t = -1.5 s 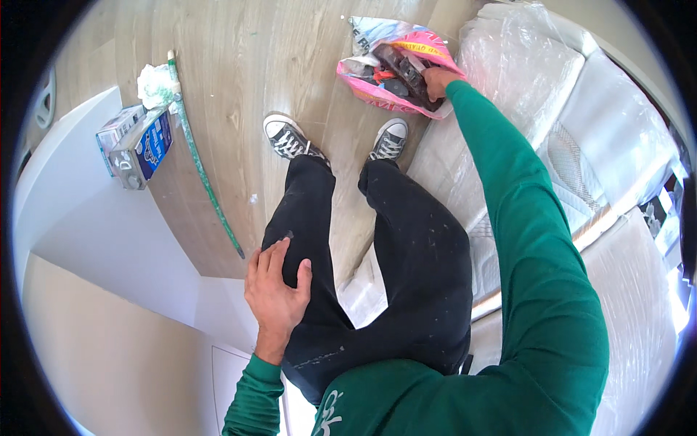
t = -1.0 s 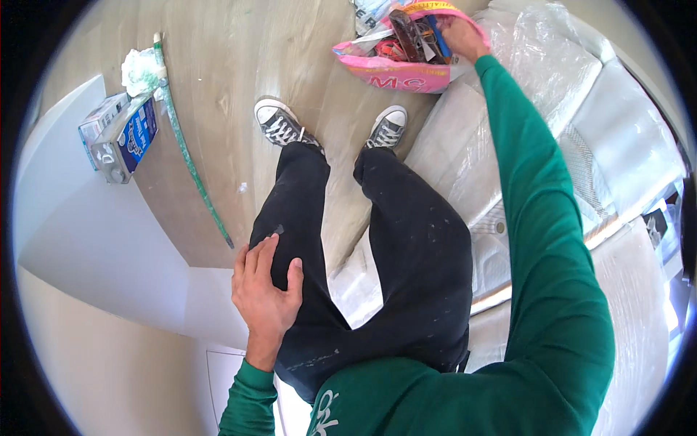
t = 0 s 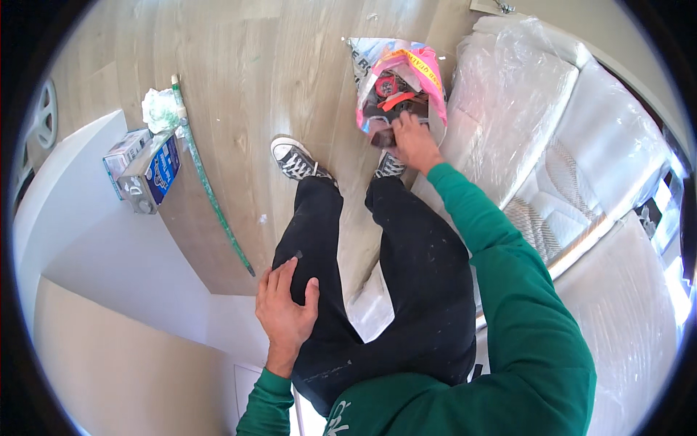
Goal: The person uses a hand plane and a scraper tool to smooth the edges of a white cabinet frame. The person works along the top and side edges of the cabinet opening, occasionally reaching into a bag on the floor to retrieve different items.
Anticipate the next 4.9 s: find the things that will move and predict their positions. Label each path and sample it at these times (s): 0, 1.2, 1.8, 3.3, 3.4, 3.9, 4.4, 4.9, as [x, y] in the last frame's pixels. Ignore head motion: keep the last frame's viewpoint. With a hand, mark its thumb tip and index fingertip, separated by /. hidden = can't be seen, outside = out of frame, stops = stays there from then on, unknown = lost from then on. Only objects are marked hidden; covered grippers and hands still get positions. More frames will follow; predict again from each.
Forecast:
wooden hand plane with white sole: hidden hidden [425, 297] [338, 424] [340, 427] [346, 409] [366, 409] [401, 404]
dark brown wooden hand plane: [396, 132] [405, 59] [405, 59] hidden hidden hidden hidden hidden
left hand: [311, 281]/[293, 261] [322, 283]/[302, 264] [370, 320]/[326, 298] [340, 428]/[342, 425] [342, 431]/[347, 429] outside [405, 434]/[410, 432] [401, 433]/[410, 432]
right hand: [399, 139]/[400, 123] [428, 93]/[430, 95] [449, 294]/[441, 290] [341, 424]/[340, 416] [342, 427]/[344, 421] [348, 411]/[348, 406] [367, 410]/[367, 406] [400, 407]/[399, 402]

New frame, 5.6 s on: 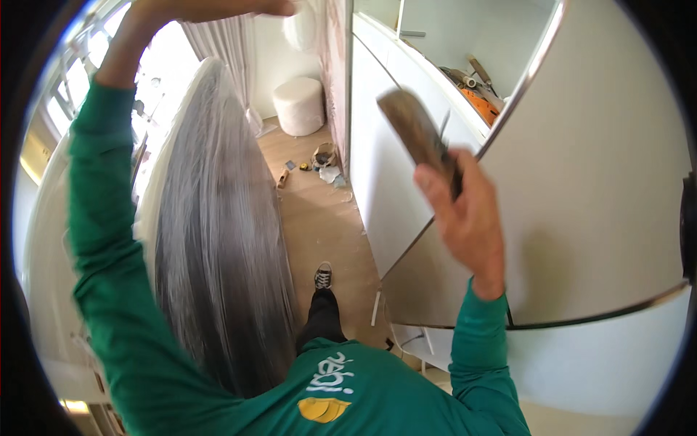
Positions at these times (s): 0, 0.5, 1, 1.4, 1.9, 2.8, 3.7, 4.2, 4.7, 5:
wooden hand plane with white sole: [421, 142] [425, 39] [417, 42] [430, 51] [454, 72] [485, 108] [445, 63] [479, 107] [429, 96] [389, 78]
curled white shaving: hidden hidden hidden hidden hidden hidden hidden [491, 111] [430, 98] [378, 88]
left hand: [297, 15]/outside [414, 41]/[421, 31] [412, 40]/[420, 41] [422, 47]/[431, 46] [449, 77]/[451, 71] [472, 109]/[478, 97] [438, 65]/[444, 60] [468, 108]/[475, 95] [412, 108]/[433, 82] [379, 85]/[393, 64]
right hand: [420, 168]/[437, 169] [425, 45]/[444, 50] [414, 52]/[435, 56] [425, 60]/[445, 62] [452, 82]/[472, 84] [479, 123]/[500, 108] [440, 72]/[460, 71] [473, 118]/[498, 108] [417, 104]/[449, 86] [383, 95]/[390, 76]

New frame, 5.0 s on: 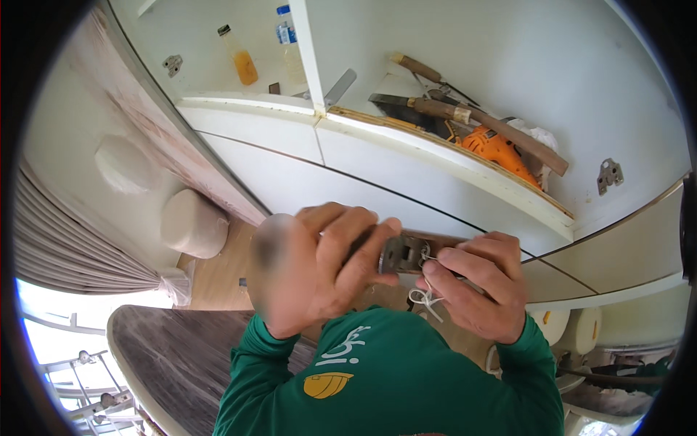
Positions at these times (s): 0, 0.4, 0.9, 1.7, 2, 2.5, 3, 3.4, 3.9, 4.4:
wooden hand plane with white sole: [409, 254] [324, 191] [356, 118] [391, 124] [453, 146] [537, 193] [439, 139] [348, 120] [404, 133] [512, 184]
curled white shaving: [426, 294] [405, 290] hidden hidden hidden hidden hidden hidden hidden hidden
left hand: [398, 272]/[383, 219] [318, 212]/[291, 164] [351, 132]/[335, 107] [374, 132]/[370, 114] [440, 161]/[437, 139] [523, 206]/[521, 170] [426, 157]/[415, 126] [337, 133]/[329, 112] [381, 139]/[373, 124] [493, 196]/[491, 165]
right hand: [427, 285]/[433, 268] [424, 293]/[426, 281] [377, 142]/[397, 110] [408, 151]/[431, 129] [472, 176]/[491, 147] [544, 220]/[557, 180] [458, 164]/[469, 130] [372, 141]/[384, 113] [420, 159]/[432, 124] [517, 217]/[532, 173]

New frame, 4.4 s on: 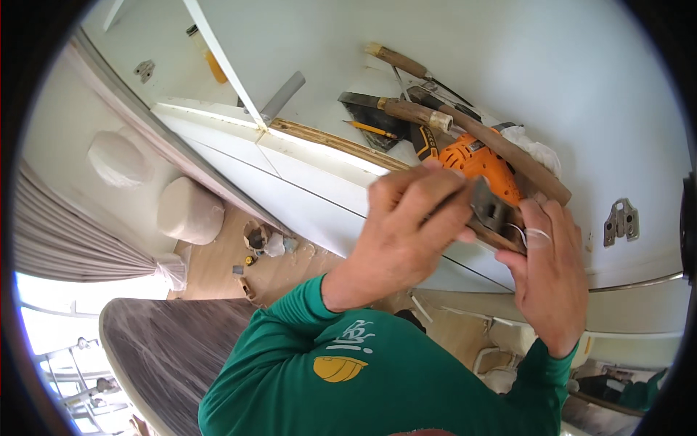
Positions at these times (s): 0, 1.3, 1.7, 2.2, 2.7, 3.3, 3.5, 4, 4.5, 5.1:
wooden hand plane with white sole: [493, 218] [311, 138] [360, 157] [489, 215] [443, 208] [313, 137] [334, 141] [463, 210] [518, 247] [310, 132]
left hand: [467, 232]/[467, 195] [295, 150]/[285, 133] [337, 162]/[330, 141] [462, 224]/[467, 200] [422, 227]/[409, 187] [302, 150]/[288, 126] [319, 153]/[307, 132] [433, 213]/[433, 186] [490, 258]/[497, 226] [307, 152]/[289, 125]
right hand: [497, 256]/[522, 205] [328, 165]/[340, 126] [383, 190]/[401, 148] [501, 257]/[528, 211] [459, 243]/[480, 194] [336, 162]/[347, 130] [360, 174]/[372, 135] [476, 248]/[500, 195] [522, 278]/[549, 240] [330, 160]/[353, 128]

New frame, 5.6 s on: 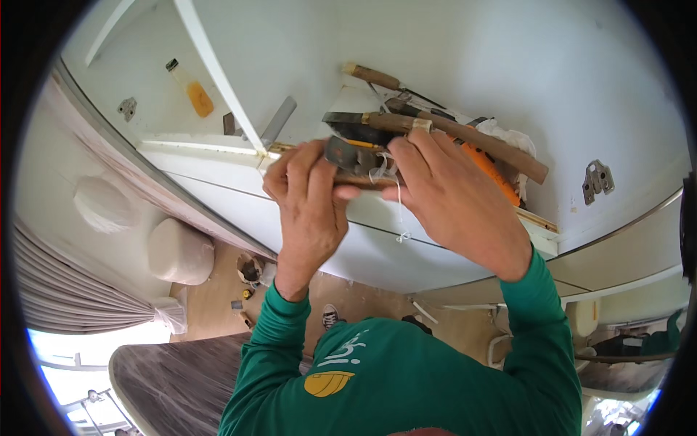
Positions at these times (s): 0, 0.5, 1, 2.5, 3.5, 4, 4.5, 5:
wooden hand plane with white sole: [363, 167] [483, 212] [495, 237] [492, 209] [292, 160] [435, 194] [502, 213] [312, 156]
left hand: [358, 181]/[335, 155] [475, 227]/[458, 193] [476, 252]/[466, 216] [475, 222]/[466, 196] [287, 171]/[271, 154] [421, 203]/[404, 176] [486, 229]/[479, 201] [305, 173]/[287, 151]
right hand: [394, 197]/[401, 155] [497, 242]/[516, 202] [502, 258]/[519, 213] [504, 239]/[523, 196] [324, 182]/[331, 147] [458, 222]/[470, 177] [515, 238]/[528, 199] [341, 179]/[343, 140]

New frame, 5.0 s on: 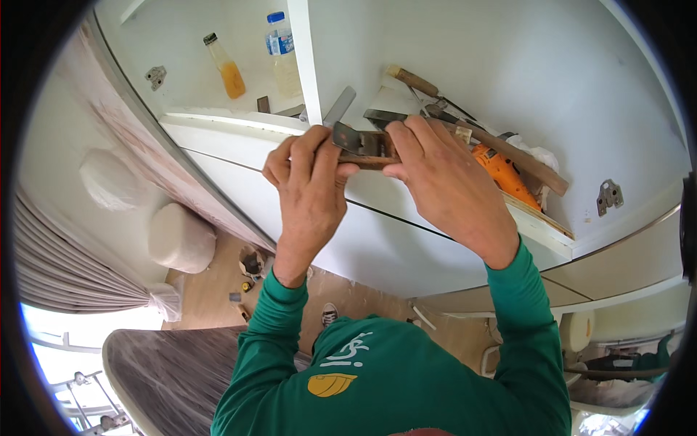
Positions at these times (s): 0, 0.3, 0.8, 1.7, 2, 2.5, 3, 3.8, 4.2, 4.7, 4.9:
wooden hand plane with white sole: [365, 147] [338, 147] [428, 173] [509, 215] [373, 157] [348, 152] [507, 199] [326, 148] [379, 163] [516, 224] [528, 270]
left hand: [354, 163]/[338, 139] [326, 157]/[313, 138] [412, 183]/[398, 161] [485, 235]/[485, 202] [361, 178]/[347, 150] [337, 164]/[325, 145] [491, 209]/[487, 182] [317, 162]/[301, 143] [370, 175]/[354, 157] [496, 243]/[490, 217] [448, 241]/[435, 189]
right hand: [392, 172]/[399, 136] [364, 169]/[377, 136] [453, 206]/[465, 165] [518, 240]/[530, 203] [406, 183]/[412, 146] [387, 180]/[401, 155] [520, 229]/[537, 198] [355, 170]/[368, 140] [414, 191]/[426, 154] [526, 253]/[543, 211] [531, 292]/[554, 255]

